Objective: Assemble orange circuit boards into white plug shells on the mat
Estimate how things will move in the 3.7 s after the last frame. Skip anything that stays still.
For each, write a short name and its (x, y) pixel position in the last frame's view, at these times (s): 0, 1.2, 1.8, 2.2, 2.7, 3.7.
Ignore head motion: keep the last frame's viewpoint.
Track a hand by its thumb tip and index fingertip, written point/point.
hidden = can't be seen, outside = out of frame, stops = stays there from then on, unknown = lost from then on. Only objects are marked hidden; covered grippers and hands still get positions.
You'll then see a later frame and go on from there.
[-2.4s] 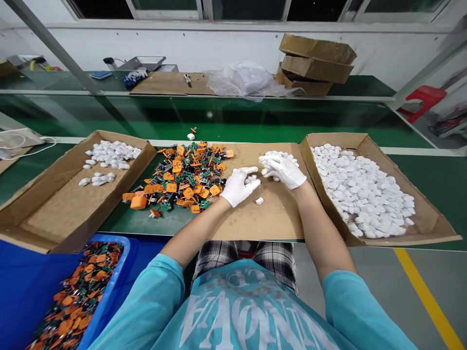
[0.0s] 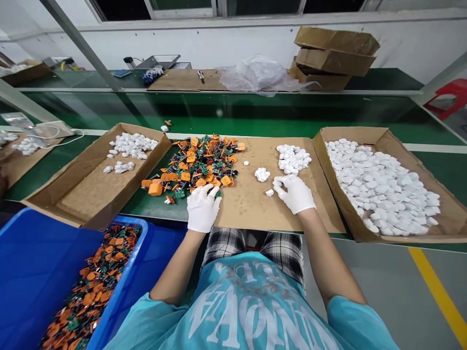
orange circuit board: (216, 192) (248, 203) (252, 212) (256, 213) (252, 208) (255, 225)
white plug shell: (278, 183) (252, 208) (254, 208) (256, 207) (258, 207) hidden
left hand: (217, 196)/(217, 188) (247, 197)/(252, 194) (251, 206)/(253, 204) (257, 213)/(255, 203) (256, 215)/(252, 202) (264, 217)/(261, 219)
right hand: (277, 185)/(275, 185) (254, 218)/(248, 209) (258, 212)/(248, 201) (258, 209)/(257, 205) (260, 212)/(254, 206) (260, 223)/(251, 211)

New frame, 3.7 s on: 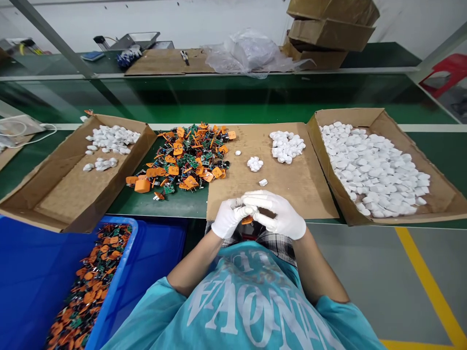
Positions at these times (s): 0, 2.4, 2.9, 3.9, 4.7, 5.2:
orange circuit board: (247, 218) hidden (253, 205) (241, 194) (238, 193) (242, 194)
white plug shell: hidden hidden (264, 200) (251, 207) (248, 210) (244, 205)
right hand: (252, 215)/(243, 204) (244, 208)/(237, 192) (254, 202)/(256, 183) (242, 212)/(244, 196) (243, 216)/(243, 200) (247, 210)/(248, 205)

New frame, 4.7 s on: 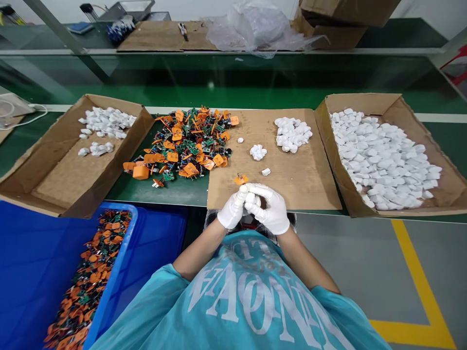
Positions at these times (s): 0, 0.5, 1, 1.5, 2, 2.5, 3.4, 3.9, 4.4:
orange circuit board: (241, 181) (245, 182) (232, 186) (227, 195) (230, 201) (237, 188) (229, 197) (233, 203) (241, 182)
left hand: (243, 184)/(252, 207) (247, 189)/(249, 207) (235, 196)/(243, 204) (251, 197)/(250, 177) (256, 199)/(255, 183) (254, 197)/(250, 214) (243, 194)/(256, 190) (253, 199)/(257, 184) (241, 188)/(256, 210)
right hand: (245, 205)/(245, 189) (250, 199)/(250, 194) (240, 206)/(244, 184) (250, 200)/(250, 187) (252, 202)/(244, 191) (243, 215)/(240, 194) (266, 195)/(257, 184) (252, 202)/(248, 193) (244, 205)/(244, 193)

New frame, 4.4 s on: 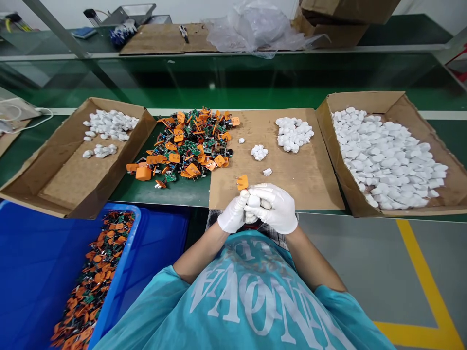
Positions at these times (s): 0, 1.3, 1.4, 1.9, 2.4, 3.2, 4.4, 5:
orange circuit board: (242, 183) (232, 196) (233, 198) (238, 183) (242, 181) (237, 179) (225, 175) (262, 90)
white plug shell: (252, 200) hidden hidden (250, 199) (247, 199) (242, 193) hidden (264, 102)
left hand: (242, 189)/(258, 210) (252, 196)/(255, 195) (254, 197)/(256, 192) (241, 190)/(256, 211) (245, 186)/(254, 212) (248, 190)/(255, 209) (242, 182)/(254, 209) (242, 175)/(256, 180)
right hand: (246, 205)/(245, 193) (251, 200)/(253, 187) (252, 200)/(252, 189) (247, 208)/(247, 195) (253, 192)/(250, 189) (245, 202)/(244, 185) (244, 191)/(239, 179) (266, 102)/(267, 95)

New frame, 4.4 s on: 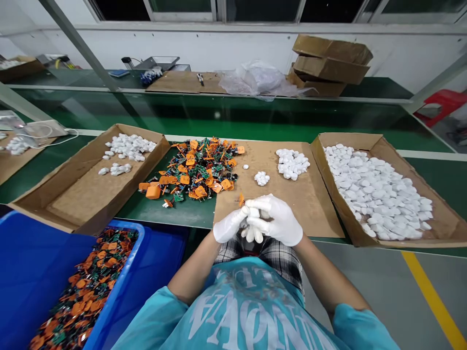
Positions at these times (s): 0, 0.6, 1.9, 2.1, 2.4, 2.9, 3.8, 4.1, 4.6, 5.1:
orange circuit board: (242, 201) (266, 129) (225, 131) stops
white plug shell: (252, 212) (267, 138) (255, 140) stops
white plug shell: (269, 197) (269, 197) (271, 199) (273, 200) (261, 209) (275, 202) (269, 204) (268, 201) (266, 205) (267, 208)
orange circuit board: hidden hidden hidden hidden hidden (226, 183) (241, 195) (242, 199) (249, 203) (256, 206)
left hand: (248, 205)/(258, 232) (248, 199)/(259, 204) (256, 202)/(258, 203) (264, 202)/(262, 203) (275, 209)/(266, 217) (229, 185)/(225, 175) (247, 197)/(242, 188) (246, 200)/(244, 189) (251, 203)/(250, 195) (257, 209)/(263, 196)
right hand: (249, 214)/(245, 203) (268, 135)/(268, 130) (270, 200)/(263, 197) (271, 203)/(266, 191) (264, 213)/(256, 200) (275, 199)/(269, 191) (267, 203)/(263, 199) (267, 203)/(263, 193) (264, 209)/(264, 204) (266, 211)/(263, 206)

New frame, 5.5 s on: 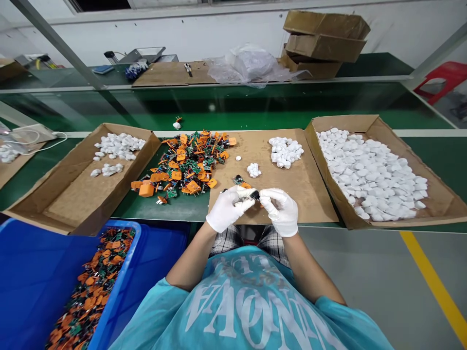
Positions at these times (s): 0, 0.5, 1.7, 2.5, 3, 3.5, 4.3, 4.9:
white plug shell: (263, 197) (258, 197) (258, 200) (250, 194) (255, 202) (256, 201) (251, 209) (249, 207)
orange circuit board: (255, 196) (252, 198) (252, 203) (249, 191) (254, 212) (245, 209) (245, 195) (244, 192)
left hand: (253, 202)/(256, 192) (251, 194)/(254, 183) (256, 206)/(251, 192) (250, 197)/(249, 184) (252, 201)/(255, 195) (250, 200)/(254, 200) (246, 197)/(249, 219) (243, 200)/(246, 219)
right hand: (261, 197)/(258, 194) (258, 197)/(254, 193) (256, 201)/(256, 196) (257, 201)/(251, 194) (255, 201)/(255, 190) (254, 202)/(251, 194) (251, 207)/(248, 201) (244, 212)/(247, 195)

